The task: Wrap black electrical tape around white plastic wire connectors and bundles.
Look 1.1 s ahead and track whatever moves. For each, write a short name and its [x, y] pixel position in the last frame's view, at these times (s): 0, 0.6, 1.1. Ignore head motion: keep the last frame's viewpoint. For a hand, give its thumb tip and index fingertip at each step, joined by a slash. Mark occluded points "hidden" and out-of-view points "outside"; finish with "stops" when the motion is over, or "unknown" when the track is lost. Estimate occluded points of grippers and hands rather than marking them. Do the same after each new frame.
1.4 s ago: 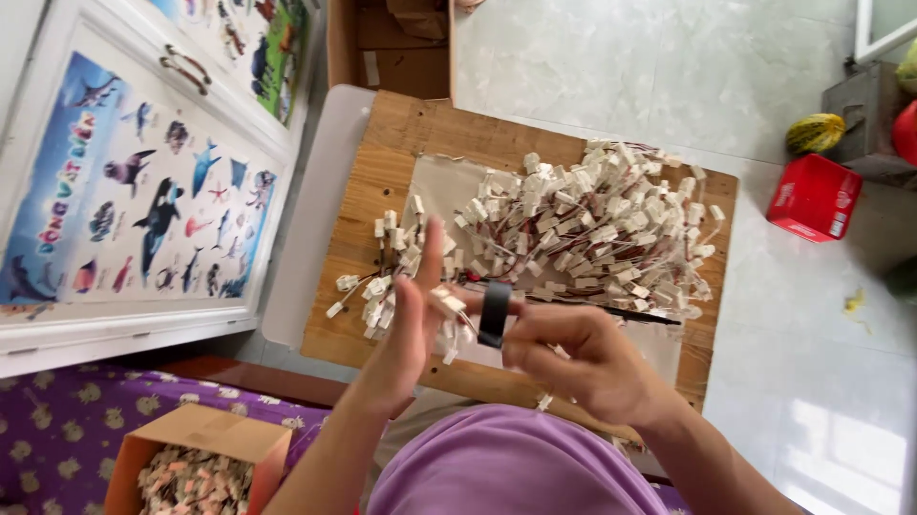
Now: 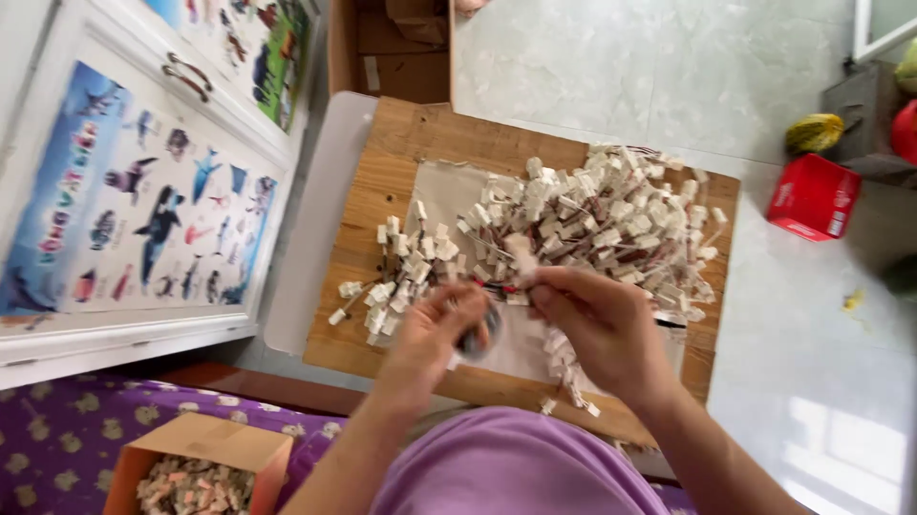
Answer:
black electrical tape roll: [479, 328] [453, 275] [383, 255]
wire bundle with white connectors: [524, 266] [486, 281] hidden
left hand: [479, 302]/[482, 306] [488, 287]/[470, 257] [422, 254]/[388, 231]
right hand: [541, 298]/[530, 281] [505, 323]/[487, 308] [584, 360]/[576, 355]

